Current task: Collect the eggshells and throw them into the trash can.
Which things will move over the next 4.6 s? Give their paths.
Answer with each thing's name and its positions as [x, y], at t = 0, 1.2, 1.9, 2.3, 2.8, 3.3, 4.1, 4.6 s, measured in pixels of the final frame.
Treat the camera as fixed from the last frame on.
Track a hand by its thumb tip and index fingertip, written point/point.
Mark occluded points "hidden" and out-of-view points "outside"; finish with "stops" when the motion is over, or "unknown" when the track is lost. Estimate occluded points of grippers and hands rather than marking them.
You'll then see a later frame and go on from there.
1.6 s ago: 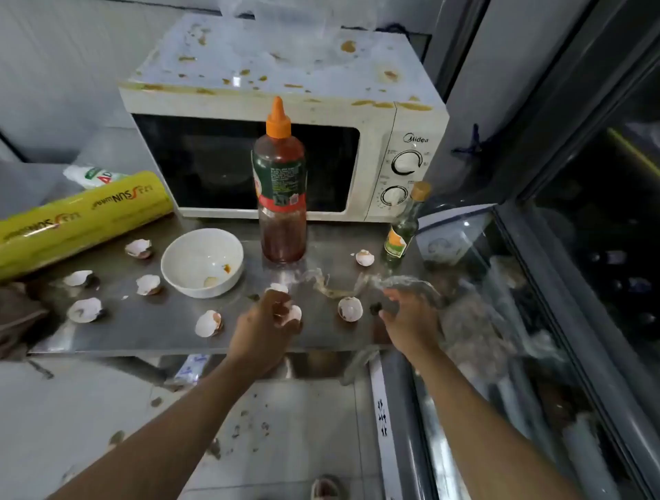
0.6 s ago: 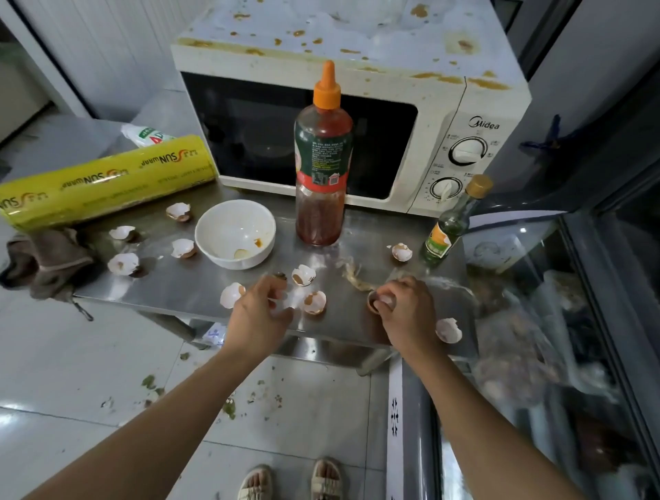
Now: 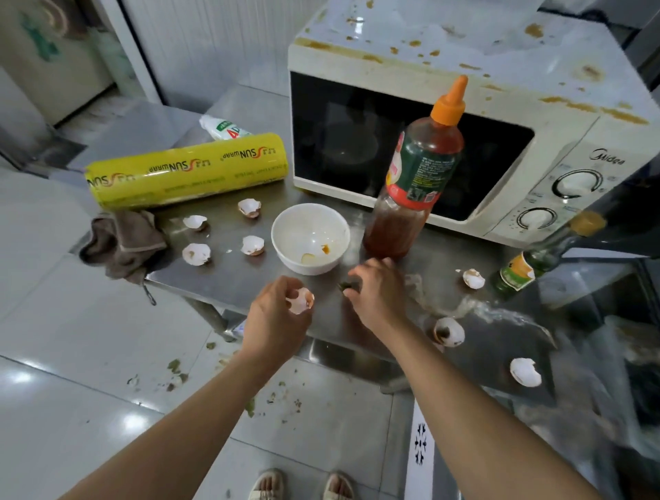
eggshell half: [300, 301] [306, 304] [340, 298] [372, 285] [377, 291] [386, 305] [432, 314] [472, 276]
eggshell half: [387, 318] [387, 318] [391, 319] [426, 307] [469, 325] [452, 331] [529, 367] [535, 320]
left hand: [312, 298]/[301, 282] [316, 313]/[299, 276] [351, 305]/[344, 283] [385, 294]/[376, 274] [386, 303]/[382, 283] [400, 317]/[395, 297] [447, 326]/[444, 311] [486, 288]/[485, 269]
right hand: [346, 284]/[350, 271] [378, 308]/[373, 291] [379, 324]/[392, 302] [410, 314]/[426, 297] [451, 326]/[466, 309] [435, 335]/[446, 319] [510, 370]/[525, 354] [513, 320]/[530, 304]

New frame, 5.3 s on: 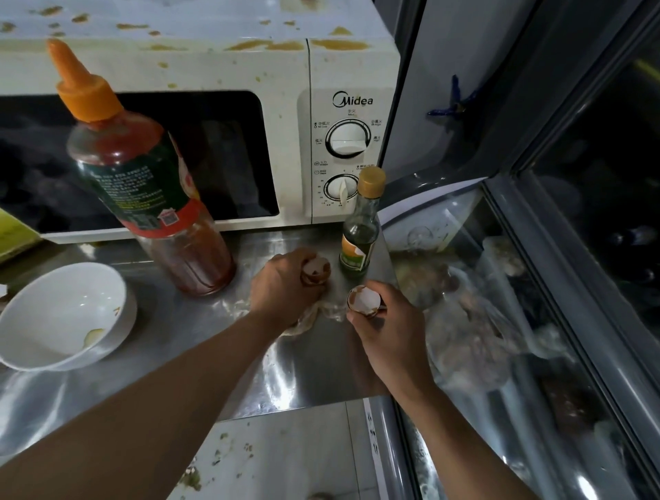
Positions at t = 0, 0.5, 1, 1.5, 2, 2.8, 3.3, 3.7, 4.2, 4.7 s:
eggshell half: [316, 270] [322, 274] [313, 266] [341, 287] [291, 289] [242, 349] [267, 333] [296, 338] [296, 338] [291, 332]
eggshell half: [364, 300] [363, 305] [371, 318] [377, 323] [340, 332] [301, 343] [303, 345] hidden hidden hidden
left hand: [328, 284]/[313, 254] [330, 289]/[326, 255] [326, 279]/[315, 250] [351, 296]/[344, 268] [302, 305]/[294, 273] [254, 362]/[243, 320] [281, 347]/[270, 318] [304, 352]/[302, 321] [306, 351]/[299, 315] [299, 347]/[294, 310]
right hand: [346, 309]/[361, 282] [345, 314]/[357, 288] [352, 326]/[366, 299] [361, 330]/[373, 307] [323, 345]/[334, 315] [291, 370]/[301, 331] [299, 364]/[304, 333] [298, 364]/[304, 330] [322, 354]/[318, 324] [303, 265]/[302, 256]

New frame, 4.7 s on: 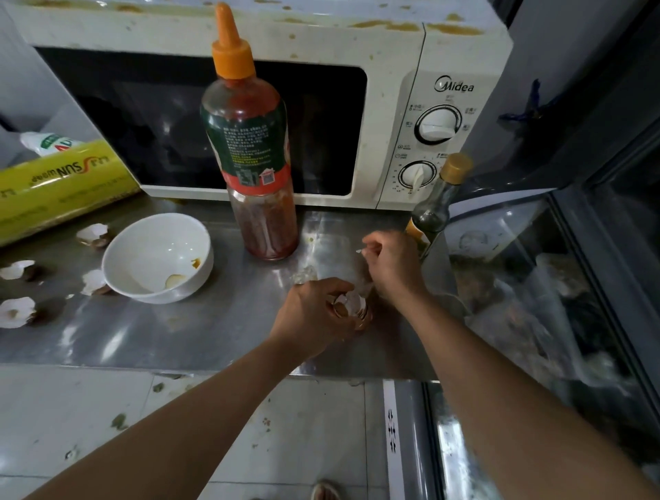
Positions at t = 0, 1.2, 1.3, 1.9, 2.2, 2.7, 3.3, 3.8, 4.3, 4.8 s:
eggshell half: [350, 305] [354, 306] [356, 307] [352, 308] [339, 309] [219, 311] outside outside outside outside
eggshell half: [95, 282] [95, 282] [95, 282] [95, 282] [95, 282] [95, 282] [95, 282] [95, 282] [88, 286] [81, 290]
left hand: [356, 320]/[354, 285] [364, 323]/[356, 289] [367, 322]/[359, 290] [371, 331]/[359, 289] [353, 332]/[342, 291] [238, 333]/[230, 287] outside outside outside outside
right hand: [365, 246]/[364, 238] [369, 294]/[371, 292] [383, 293]/[379, 290] [388, 321]/[367, 308] [368, 321]/[357, 302] [276, 305]/[247, 297] [8, 352]/outside outside [23, 307]/[37, 271] [77, 293]/[80, 272]

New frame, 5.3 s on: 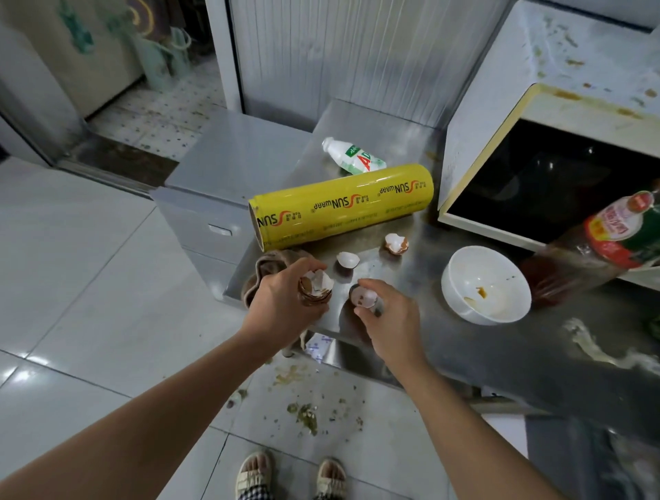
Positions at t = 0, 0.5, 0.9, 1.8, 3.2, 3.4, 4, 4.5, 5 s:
eggshell half: [316, 286] [327, 279] [332, 273] [329, 270] [311, 252] [307, 247] [331, 235] [347, 237] [356, 240]
eggshell half: [367, 299] [366, 293] [370, 297] [370, 297] [366, 259] [352, 252] [401, 228] [398, 245] [399, 250]
left hand: [326, 305]/[325, 264] [336, 297]/[338, 257] [343, 292]/[341, 252] [338, 289]/[337, 249] [325, 269]/[320, 231] [322, 263]/[317, 227] [342, 253]/[340, 216] [357, 254]/[356, 220] [368, 258]/[366, 222]
right hand: [359, 306]/[359, 280] [357, 305]/[362, 274] [398, 294]/[394, 284] [393, 286]/[385, 293] [353, 263]/[361, 246] [341, 258]/[349, 246] [387, 233]/[402, 213] [386, 251]/[397, 232] [384, 258]/[397, 236]

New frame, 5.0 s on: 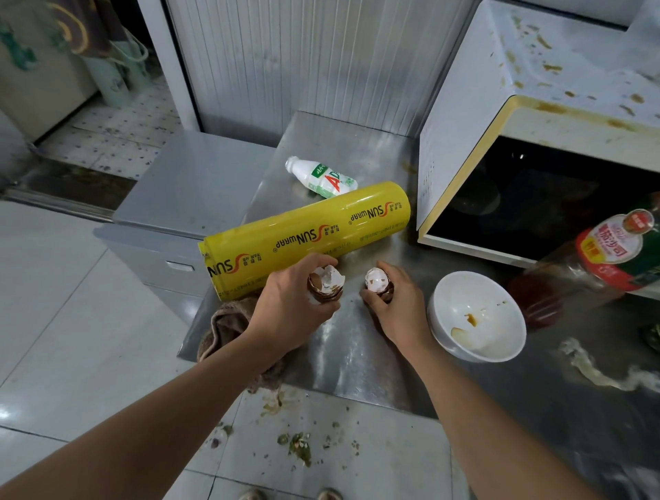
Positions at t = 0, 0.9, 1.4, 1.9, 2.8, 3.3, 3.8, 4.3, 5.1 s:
eggshell half: [326, 282] [336, 294] [364, 299] [454, 352] hidden hidden hidden hidden hidden
eggshell half: [377, 280] [385, 283] [435, 283] [582, 365] hidden hidden hidden hidden hidden
left hand: [341, 302]/[337, 260] [354, 316]/[346, 271] [388, 324]/[374, 273] [480, 391]/[476, 322] unknown
right hand: [362, 290]/[375, 264] [369, 295]/[381, 264] [414, 301]/[422, 260] [538, 384]/[562, 325] unknown

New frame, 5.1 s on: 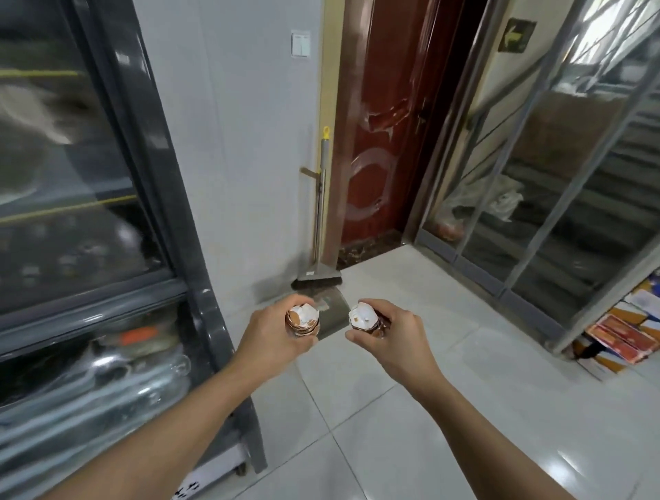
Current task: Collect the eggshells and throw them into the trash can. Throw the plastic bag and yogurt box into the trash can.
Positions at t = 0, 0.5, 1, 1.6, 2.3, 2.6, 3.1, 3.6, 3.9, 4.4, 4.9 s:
eggshell half: [302, 319] [309, 239] [301, 210] [291, 232] [283, 303] [284, 313] hidden hidden hidden hidden hidden
eggshell half: [363, 316] [347, 233] [329, 201] [310, 223] [296, 296] [292, 308] hidden hidden hidden hidden hidden
left hand: [316, 343]/[319, 308] [320, 252]/[318, 232] [310, 219]/[307, 203] [300, 235]/[291, 227] [290, 304]/[282, 300] [287, 315]/[283, 311] [291, 316]/[280, 312] [284, 277]/[274, 273] [278, 238]/[267, 236] [278, 194]/[265, 192] [298, 193]/[282, 192]
right hand: [346, 335]/[354, 314] [337, 244]/[339, 228] [323, 209]/[322, 199] [310, 230]/[305, 224] [296, 302]/[292, 296] [292, 314]/[289, 308] [294, 313]/[290, 303] [297, 273]/[292, 265] [292, 240]/[288, 231] [294, 194]/[288, 182] [311, 184]/[294, 170]

